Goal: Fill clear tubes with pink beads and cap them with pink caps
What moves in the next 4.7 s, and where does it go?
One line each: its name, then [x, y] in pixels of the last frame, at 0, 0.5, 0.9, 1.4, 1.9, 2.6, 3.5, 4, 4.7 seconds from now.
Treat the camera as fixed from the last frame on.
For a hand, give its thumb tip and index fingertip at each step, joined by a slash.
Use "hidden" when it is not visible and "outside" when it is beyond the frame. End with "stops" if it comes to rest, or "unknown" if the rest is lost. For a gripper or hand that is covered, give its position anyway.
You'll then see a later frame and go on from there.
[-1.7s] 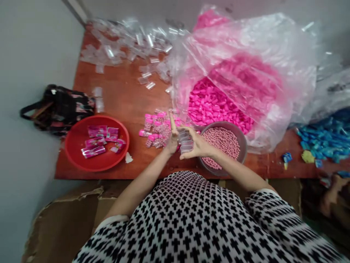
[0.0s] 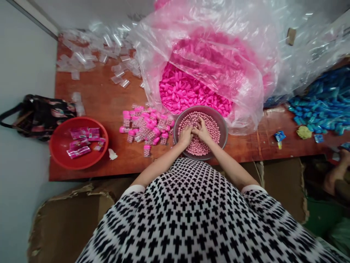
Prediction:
pair of clear tubes with pink beads: hidden [197, 129] [199, 129] [198, 131] [188, 123] [194, 126] [193, 128] [193, 131] [165, 131]
pair of pink caps: hidden hidden hidden hidden hidden [197, 122] [194, 123] [196, 128] [168, 127]
left hand: [193, 134]/[194, 132] [197, 132]/[196, 127] [199, 132]/[200, 129] [196, 132]/[198, 129] [187, 119]/[192, 119] [195, 126]/[196, 122] [193, 126]/[195, 122] [192, 130]/[195, 126] [166, 131]/[168, 127]
right hand: [193, 128]/[199, 116] [200, 131]/[195, 125] [200, 132]/[195, 126] [199, 136]/[198, 134] unknown

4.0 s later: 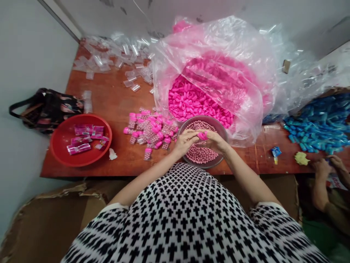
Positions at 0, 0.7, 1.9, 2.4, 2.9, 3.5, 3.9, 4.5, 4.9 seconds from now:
pair of clear tubes with pink beads: [199, 139] [171, 136] hidden hidden hidden hidden hidden hidden hidden
pair of pink caps: [202, 136] [174, 133] hidden hidden hidden hidden hidden hidden hidden
pair of clear tubes with pink beads: hidden hidden [199, 141] [193, 135] [192, 130] [197, 132] [198, 138] [198, 136] [196, 138]
pair of pink caps: hidden hidden hidden hidden [224, 114] [202, 126] [202, 133] [201, 133] [198, 135]
left hand: [198, 138]/[200, 134] [172, 137]/[174, 133] [196, 141]/[196, 137] [192, 137]/[192, 134] [194, 131]/[195, 129] [198, 130]/[198, 128] [198, 137]/[200, 134] stops
right hand: [206, 135]/[199, 133] [193, 139]/[193, 137] [200, 145]/[200, 144] [222, 115]/[220, 116] [221, 113]/[222, 114] [203, 134]/[206, 129] [204, 137]/[203, 131] [202, 138]/[198, 132] [199, 139]/[196, 135]

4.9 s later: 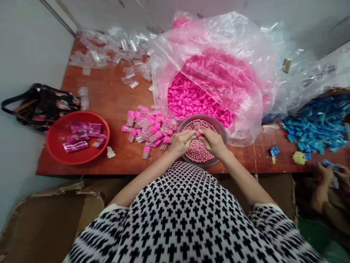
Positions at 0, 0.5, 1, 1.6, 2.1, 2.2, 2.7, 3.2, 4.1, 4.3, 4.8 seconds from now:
pair of clear tubes with pink beads: [196, 137] [197, 138] [192, 141] [132, 119] hidden hidden hidden hidden hidden hidden hidden
pair of pink caps: [198, 134] [200, 134] [194, 138] [128, 111] hidden hidden hidden hidden hidden hidden hidden
pair of clear tubes with pink beads: hidden hidden hidden hidden [195, 135] [197, 133] [201, 137] [198, 135] [193, 124] [198, 125] [198, 129]
pair of pink caps: hidden hidden hidden hidden hidden hidden hidden hidden [212, 110] [205, 126] [205, 128]
left hand: [197, 138]/[199, 135] [193, 136]/[194, 132] [191, 138]/[194, 136] [139, 118]/[138, 114] [191, 136]/[193, 133] [193, 137]/[195, 132] [201, 139]/[202, 136] [195, 136]/[195, 133] [195, 124]/[194, 121] [198, 123]/[197, 122] [196, 128]/[195, 126]
right hand: [199, 138]/[196, 133] [207, 136]/[203, 131] [194, 136]/[192, 136] [185, 115]/[185, 117] [201, 134]/[201, 133] [200, 134]/[200, 135] [203, 140]/[201, 136] [208, 134]/[207, 130] [210, 112]/[207, 109] [205, 122]/[202, 119] [204, 130]/[201, 123]

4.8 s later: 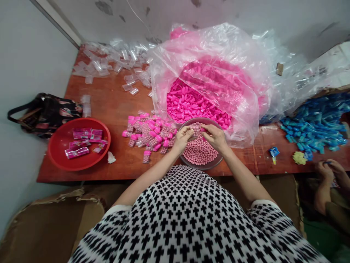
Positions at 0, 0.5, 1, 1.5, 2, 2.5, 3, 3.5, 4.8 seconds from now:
pair of clear tubes with pink beads: [197, 131] [197, 132] [197, 135] [198, 135] [196, 143] [165, 130] hidden hidden hidden
pair of pink caps: [203, 130] [199, 128] [200, 131] [200, 131] [198, 139] [169, 125] hidden hidden hidden
pair of clear tubes with pink beads: hidden hidden hidden hidden hidden hidden [195, 133] [197, 137] [192, 123]
left hand: [194, 130]/[194, 128] [195, 133]/[197, 130] [195, 134]/[197, 131] [192, 134]/[194, 129] [195, 141]/[199, 139] [168, 129]/[170, 126] [193, 137]/[194, 131] [196, 137]/[197, 133] [193, 123]/[192, 122]
right hand: [203, 132]/[199, 125] [199, 133]/[197, 126] [198, 136]/[202, 133] [203, 141]/[201, 129] [199, 139]/[196, 140] [194, 132]/[196, 130] [196, 135]/[198, 130] [200, 141]/[198, 137] [204, 116]/[205, 111]

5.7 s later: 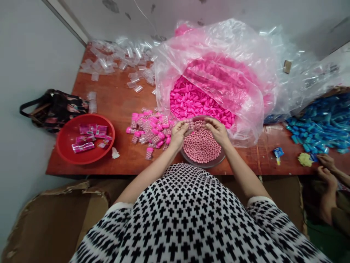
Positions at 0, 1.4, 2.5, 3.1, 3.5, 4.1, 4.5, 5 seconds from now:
pair of clear tubes with pink beads: [191, 126] [199, 137] [197, 134] [198, 141] [192, 143] [159, 129] hidden hidden
pair of pink caps: [208, 124] [206, 137] [199, 131] [200, 137] [193, 140] [155, 128] hidden hidden
left hand: [190, 124]/[189, 123] [198, 137]/[197, 135] [193, 133]/[194, 129] [196, 137]/[198, 135] [192, 137]/[194, 136] [175, 131]/[175, 125] [198, 136]/[199, 132] [199, 136]/[200, 133]
right hand: [206, 125]/[203, 120] [201, 140]/[200, 136] [204, 139]/[200, 125] [201, 136]/[197, 137] [195, 136]/[192, 137] [197, 129]/[198, 126] [203, 137]/[201, 132] [202, 142]/[203, 138]

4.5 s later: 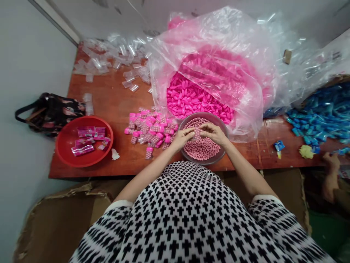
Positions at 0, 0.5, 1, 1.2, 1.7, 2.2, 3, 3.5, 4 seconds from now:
pair of clear tubes with pink beads: [197, 133] [198, 134] [195, 130] [187, 131] [187, 126] [197, 129] [199, 139] [198, 136] [195, 141]
pair of pink caps: hidden hidden hidden hidden [217, 101] [201, 125] [202, 136] [200, 133] [198, 137]
left hand: [196, 134]/[198, 129] [198, 134]/[199, 131] [189, 130]/[191, 128] [188, 129]/[189, 127] [188, 124]/[190, 123] [196, 129]/[198, 126] [199, 138]/[201, 136] [192, 135]/[193, 131] [193, 138]/[197, 134]
right hand: [201, 135]/[199, 129] [200, 140]/[201, 136] [202, 131]/[203, 131] [214, 105]/[211, 106] [214, 102]/[214, 100] [200, 129]/[200, 123] [201, 140]/[203, 139] [208, 136]/[202, 131] [196, 135]/[193, 135]

